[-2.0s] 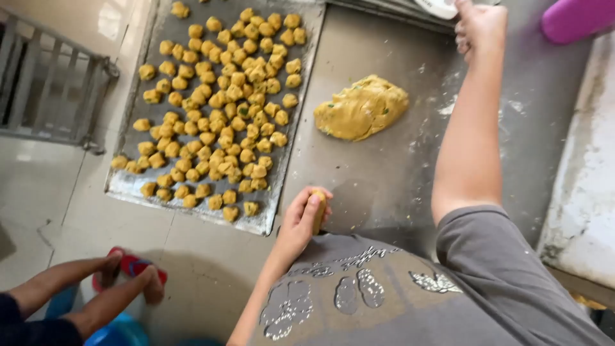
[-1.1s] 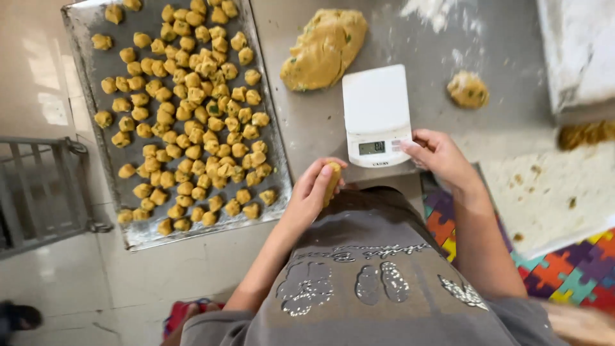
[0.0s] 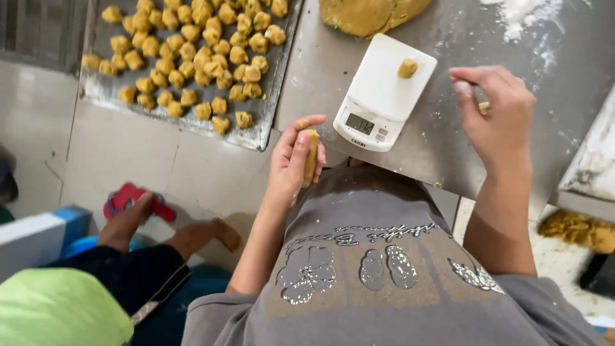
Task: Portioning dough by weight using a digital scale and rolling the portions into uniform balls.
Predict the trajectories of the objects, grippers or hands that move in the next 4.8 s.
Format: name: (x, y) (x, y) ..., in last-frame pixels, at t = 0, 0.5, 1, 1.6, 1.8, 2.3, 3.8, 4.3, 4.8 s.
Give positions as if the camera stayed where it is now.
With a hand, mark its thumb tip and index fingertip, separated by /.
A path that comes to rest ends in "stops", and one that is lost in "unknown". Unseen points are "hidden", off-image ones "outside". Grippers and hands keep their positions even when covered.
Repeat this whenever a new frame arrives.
hand-sized log of yellow dough: (309, 157) (322, 165) (287, 125) (249, 125) (247, 135) (272, 153) (242, 159) (264, 154) (272, 142)
small yellow dough piece: (407, 68) (407, 68) (407, 68) (407, 68) (401, 76) (338, 93) (391, 81) (279, 118) (300, 135)
left hand: (307, 135)/(327, 126) (335, 155)/(336, 173) (280, 101)/(312, 124) (246, 90)/(254, 122) (239, 102)/(252, 132) (266, 134)/(280, 119) (220, 115)/(243, 160) (259, 129)/(287, 132) (285, 132)/(289, 155)
right hand: (462, 80)/(452, 75) (341, 165)/(335, 156) (413, 70)/(432, 52) (443, 57)/(437, 46) (402, 79)/(394, 68) (318, 83)/(309, 61) (428, 85)/(418, 61) (271, 108)/(276, 103) (291, 144)/(286, 127)

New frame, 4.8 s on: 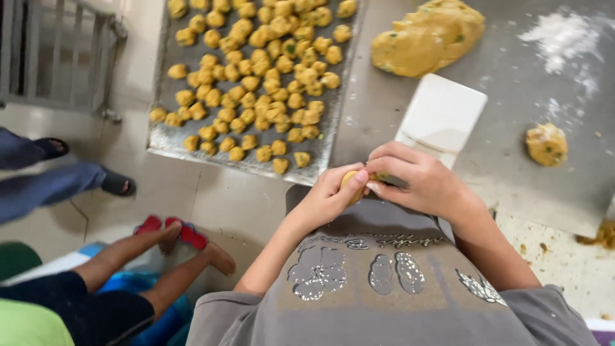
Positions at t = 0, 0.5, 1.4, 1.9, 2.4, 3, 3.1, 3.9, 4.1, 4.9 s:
hand-sized log of yellow dough: (352, 184) (346, 167) (405, 202) (419, 201) (370, 207) (358, 173) (350, 181) (330, 169) (247, 173) (339, 149)
small yellow dough piece: (381, 176) (460, 130) (468, 140) (460, 186) (456, 122) (443, 132) (452, 136) hidden hidden hidden
left hand: (365, 174)/(367, 194) (342, 151)/(362, 107) (401, 173)/(410, 159) (441, 184)/(435, 187) (363, 185)/(363, 168) (338, 163)/(340, 137) (337, 167)/(343, 135) (325, 188)/(341, 163) (229, 166)/(205, 84) (312, 183)/(328, 111)
right hand: (370, 184)/(366, 170) (478, 133)/(498, 78) (458, 153)/(448, 130) (459, 189)/(450, 177) (504, 130)/(504, 92) (442, 142)/(443, 123) (446, 148)/(445, 130) (322, 96)/(315, 46) (255, 156)/(250, 93) (381, 116)/(386, 41)

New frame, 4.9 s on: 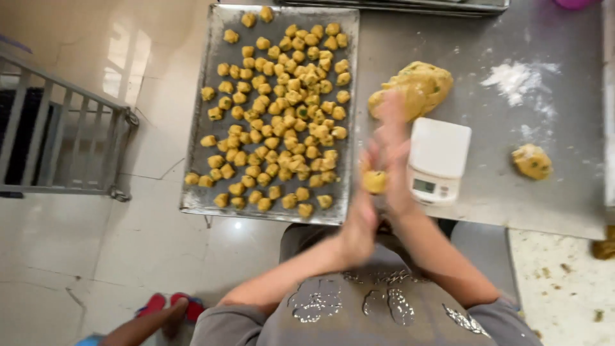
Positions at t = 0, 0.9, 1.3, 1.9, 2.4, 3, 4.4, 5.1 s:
hand-sized log of yellow dough: (374, 181) (439, 228) (423, 222) (321, 210) (372, 253) (449, 264) (461, 140) (542, 157)
left hand: (357, 211)/(358, 154) (449, 218)/(454, 216) (424, 218)/(422, 229) (318, 185)/(333, 154) (368, 209)/(372, 238) (421, 221)/(464, 252) (484, 96)/(503, 124) (563, 115)/(583, 141)
right hand: (405, 149)/(394, 100) (456, 231)/(439, 209) (423, 229)/(409, 213) (450, 172)/(458, 152) (473, 165)/(469, 150) (474, 235)/(456, 233) (544, 155)/(562, 138) (518, 167)/(547, 141)

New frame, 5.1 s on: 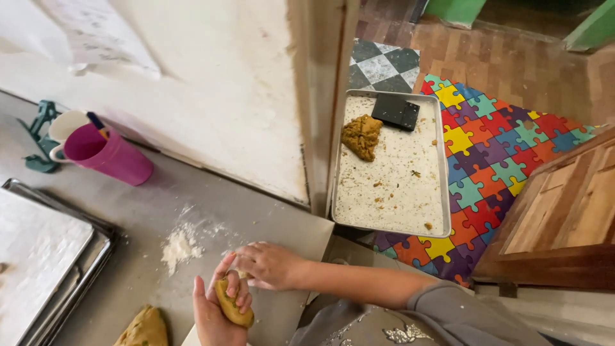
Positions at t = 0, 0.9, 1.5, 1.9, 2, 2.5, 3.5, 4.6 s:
hand-sized log of yellow dough: (233, 301) (262, 257) (223, 248) (257, 264) (253, 278) (307, 284) outside outside
flour-dusted round dough lump: (246, 273) (252, 264) (256, 258) stops
left hand: (199, 276)/(232, 258) (230, 241)/(258, 224) (203, 225)/(218, 221) (233, 251)/(259, 255) (236, 259)/(255, 270) (305, 295)/(283, 261) outside outside
right hand: (250, 285)/(231, 265) (250, 271)/(252, 272) (261, 275)/(243, 264) (269, 276)/(250, 256) (268, 277)/(261, 261) (292, 243)/(258, 248) outside outside

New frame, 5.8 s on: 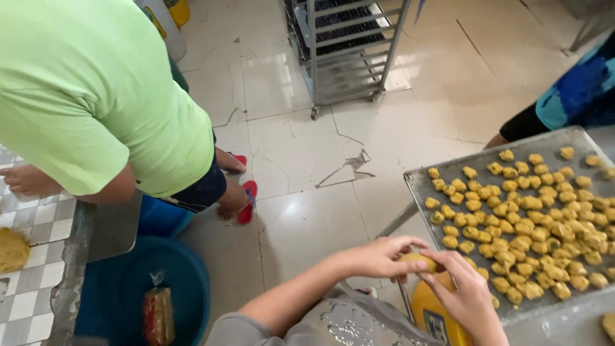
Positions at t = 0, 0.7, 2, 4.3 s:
hand-sized log of yellow dough: (416, 262) (413, 336) outside (518, 298)
left hand: (426, 268)/(428, 251) (420, 322)/(426, 338) outside (529, 302)/(532, 272)
right hand: (425, 272)/(422, 255) outside/(459, 342) outside (573, 281)/outside

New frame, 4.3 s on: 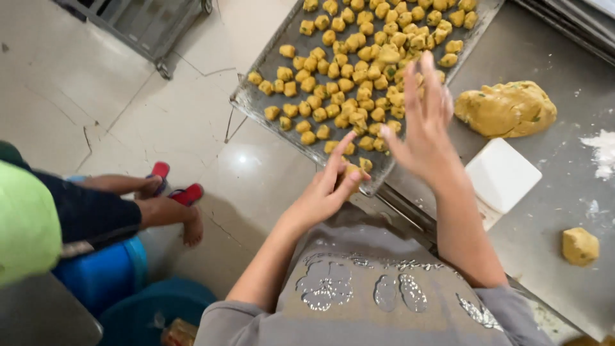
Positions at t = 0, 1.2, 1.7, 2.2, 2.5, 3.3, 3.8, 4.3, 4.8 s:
hand-sized log of yellow dough: (353, 174) (407, 191) (403, 221) (429, 211) (437, 205) (430, 200) (380, 213) (330, 226) (411, 211)
small yellow dough piece: hidden (501, 184) (501, 184) (481, 203) (510, 202) (587, 200) (502, 194) (464, 193) (491, 187)
left hand: (358, 174)/(356, 138) (408, 172)/(421, 143) (383, 184)/(406, 220) (449, 226)/(446, 206) (454, 213)/(450, 186) (425, 191)/(440, 180) (355, 189)/(355, 230) (347, 222)/(353, 213) (424, 213)/(432, 167)
right hand: (384, 125)/(410, 73) (531, 186)/(534, 168) (526, 189)/(528, 172) (483, 214)/(470, 190) (453, 188)/(452, 154) (556, 201)/(599, 193) (528, 202)/(528, 186) (454, 198)/(452, 186) (417, 220)/(416, 209)

